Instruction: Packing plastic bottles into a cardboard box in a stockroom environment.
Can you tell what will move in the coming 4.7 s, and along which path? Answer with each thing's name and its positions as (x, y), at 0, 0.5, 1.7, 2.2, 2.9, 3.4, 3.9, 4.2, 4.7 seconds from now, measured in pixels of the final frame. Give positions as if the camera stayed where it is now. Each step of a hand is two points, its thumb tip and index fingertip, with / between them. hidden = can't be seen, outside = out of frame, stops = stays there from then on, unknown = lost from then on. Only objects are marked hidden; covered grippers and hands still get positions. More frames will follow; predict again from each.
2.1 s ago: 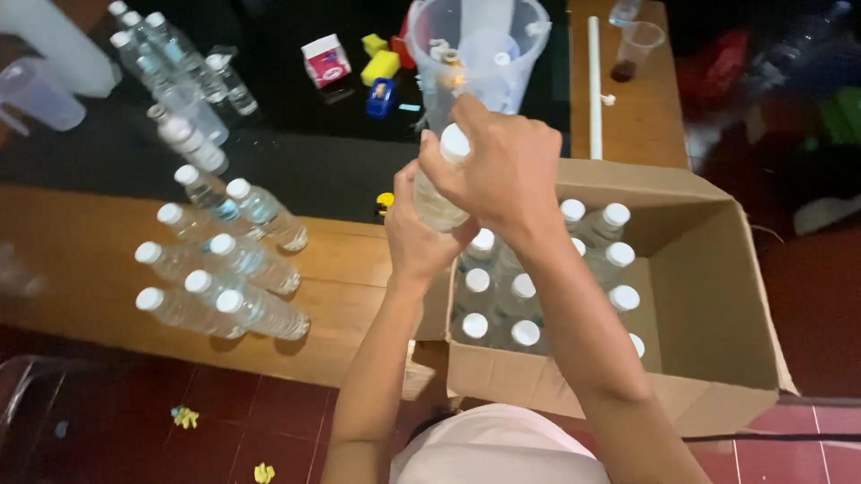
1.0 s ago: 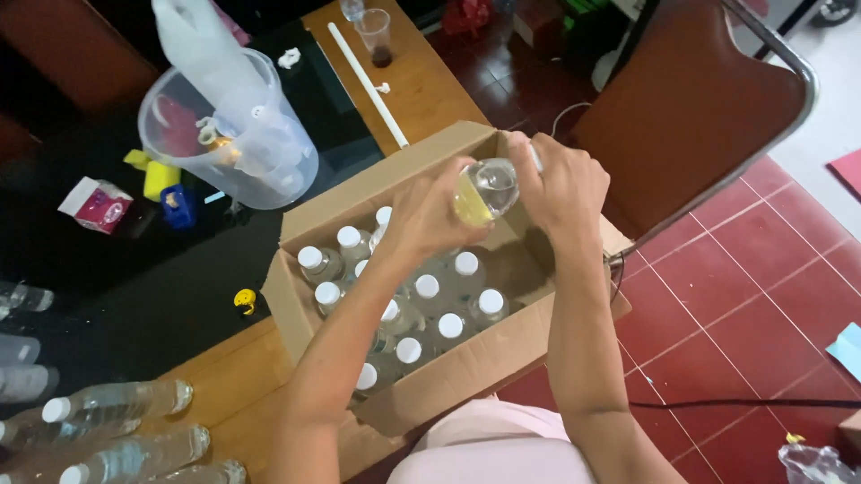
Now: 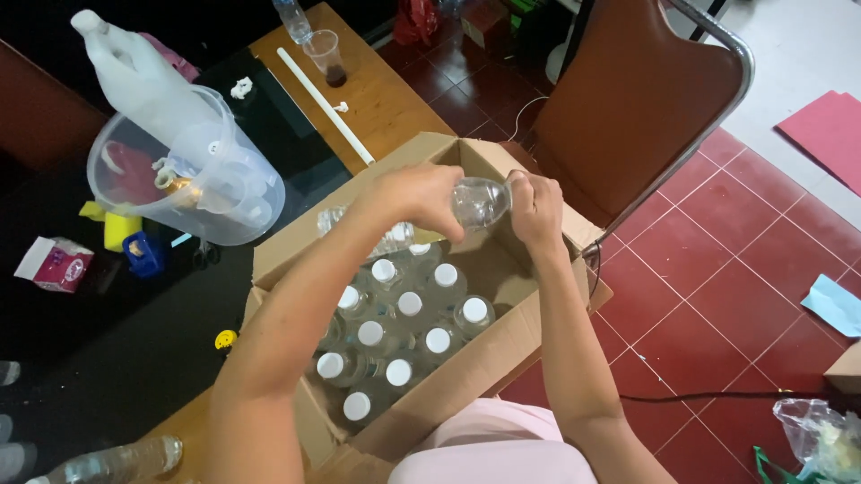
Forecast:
clear plastic bottle with white cap and yellow label: (428, 212) (453, 217) (449, 233) (426, 216) (436, 246) (433, 254) (428, 264) (419, 249) (384, 233)
left hand: (458, 248)/(456, 201) (472, 245)/(478, 199) (480, 256)/(487, 219) (460, 251)/(459, 191) (470, 267)/(473, 231) (473, 280)/(463, 229) (465, 269)/(452, 225) (431, 232)/(436, 204) (381, 206)/(363, 172)
right hand: (515, 181)/(515, 204) (536, 172)/(542, 209) (529, 180)/(540, 207) (517, 184)/(516, 204) (514, 182)/(528, 211) (496, 187)/(519, 210) (470, 175)/(498, 205) (440, 157)/(427, 170) (387, 173)/(359, 191)

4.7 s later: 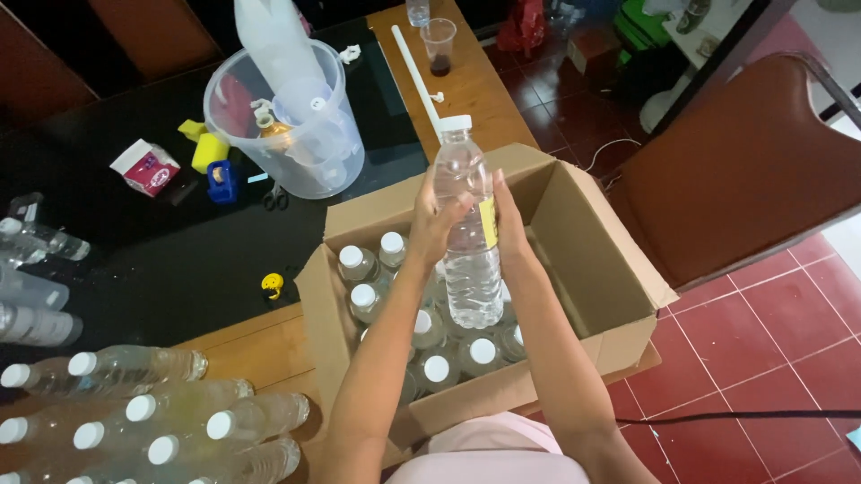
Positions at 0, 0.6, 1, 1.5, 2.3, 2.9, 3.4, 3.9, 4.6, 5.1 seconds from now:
clear plastic bottle with white cap and yellow label: (468, 226) (458, 206) (435, 208) (434, 211) (431, 211) (435, 211) (430, 210) (433, 206) stops
left hand: (477, 199)/(465, 162) (444, 186)/(433, 166) (408, 189)/(410, 162) (421, 195)/(412, 172) (406, 189)/(398, 163) (424, 194)/(403, 164) (395, 197)/(400, 164) (414, 193)/(403, 165) (425, 194)/(407, 163) (406, 197)/(406, 163)
right hand: (491, 170)/(456, 179) (479, 157)/(446, 175) (449, 173)/(427, 175) (435, 177)/(420, 176) (418, 200)/(439, 169) (423, 194)/(443, 167) (426, 195)/(443, 168) (423, 186)/(437, 163) (416, 200)/(449, 163) (447, 182)/(440, 160)

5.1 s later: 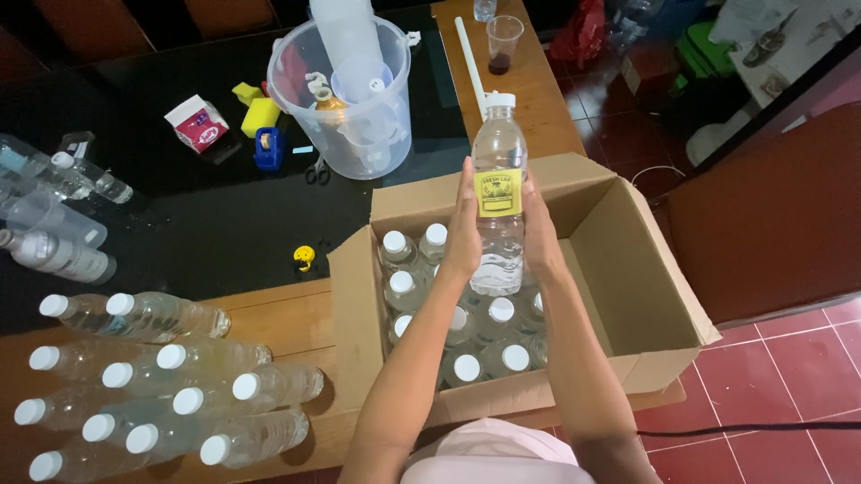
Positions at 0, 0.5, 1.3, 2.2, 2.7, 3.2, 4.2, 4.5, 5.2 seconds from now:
left hand: (470, 189)/(471, 156) (480, 191)/(472, 155) (485, 190)/(485, 167) (480, 196)/(487, 173) (495, 194)/(483, 161) (473, 195)/(482, 167) (482, 192)/(481, 163) (493, 191)/(482, 159) (492, 193)/(483, 162)
right hand: (522, 181)/(511, 158) (496, 181)/(514, 154) (509, 184)/(507, 157) (506, 196)/(508, 165) (510, 193)/(514, 165) (504, 194)/(509, 167) (541, 170)/(514, 160) (495, 198)/(513, 173) (535, 183)/(517, 170)

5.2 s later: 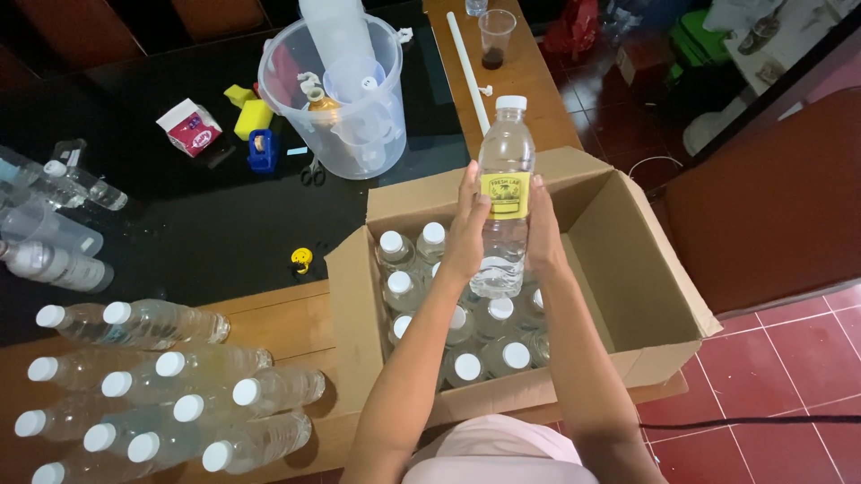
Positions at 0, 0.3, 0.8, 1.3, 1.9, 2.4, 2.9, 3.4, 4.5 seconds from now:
left hand: (485, 192)/(475, 161) (489, 191)/(470, 159) (472, 190)/(472, 162) (477, 191)/(471, 160) (483, 196)/(482, 166) (463, 195)/(481, 167) (481, 197)/(480, 170) (467, 191)/(481, 166) (485, 190)/(476, 159)
right hand: (528, 181)/(510, 168) (492, 191)/(508, 165) (520, 173)/(513, 158) (506, 177)/(511, 156) (514, 177)/(505, 158) (522, 182)/(506, 160) (521, 180)/(500, 156) (527, 183)/(502, 163) (493, 191)/(503, 175)

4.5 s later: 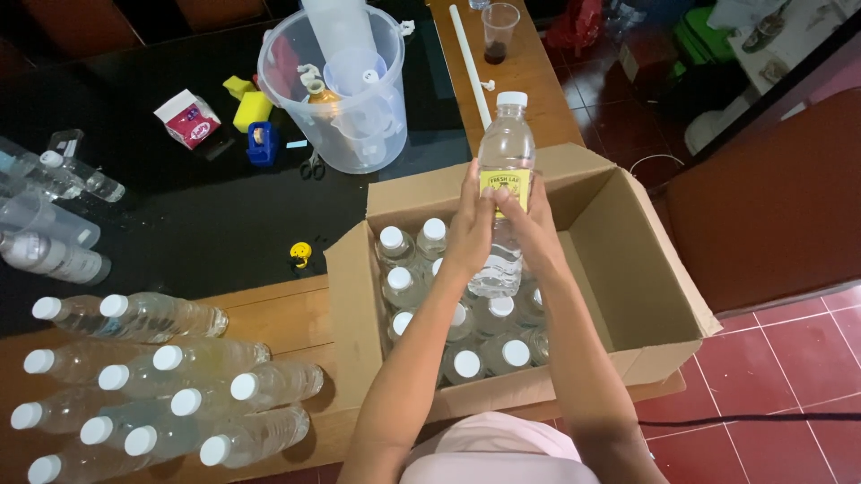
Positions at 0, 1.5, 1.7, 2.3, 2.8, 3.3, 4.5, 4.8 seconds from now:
clear plastic bottle with white cap and yellow label: (503, 196) (503, 195) (502, 200) (503, 203) (504, 209) (511, 210) (577, 210) (560, 218)
left hand: (488, 187)/(479, 155) (475, 189)/(473, 162) (487, 188)/(486, 161) (469, 197)/(487, 169) (489, 199)/(487, 168) (486, 194)/(495, 160) (595, 235)/(584, 185) (542, 215)/(558, 176)
right hand: (495, 188)/(506, 171) (530, 173)/(523, 158) (513, 182)/(509, 162) (506, 194)/(505, 168) (520, 192)/(507, 162) (548, 189)/(519, 154) (575, 191)/(606, 181) (557, 200)/(576, 195)

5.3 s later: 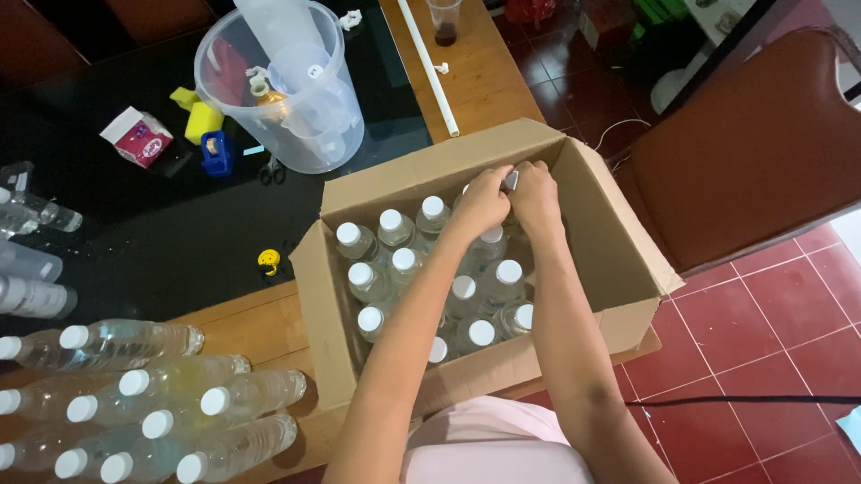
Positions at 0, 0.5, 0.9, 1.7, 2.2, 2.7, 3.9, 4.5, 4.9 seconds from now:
clear plastic bottle with white cap and yellow label: (260, 393) (260, 393) (260, 393) (260, 393) (244, 400) (252, 367) (425, 229) (434, 237) (423, 224)
left hand: (499, 196)/(515, 167) (490, 199)/(497, 178) (403, 223)/(407, 190) (199, 408)/(177, 382) (259, 420)/(209, 407) (284, 360)/(196, 372) (448, 253)/(441, 188) (463, 273)/(463, 202) (451, 247)/(459, 202)
right hand: (514, 194)/(521, 182) (501, 177)/(510, 174) (414, 203)/(422, 197) (188, 393)/(185, 390) (214, 420)/(206, 392) (204, 384)/(213, 353) (499, 163)/(514, 210) (513, 182)/(528, 208) (514, 189)/(511, 194)

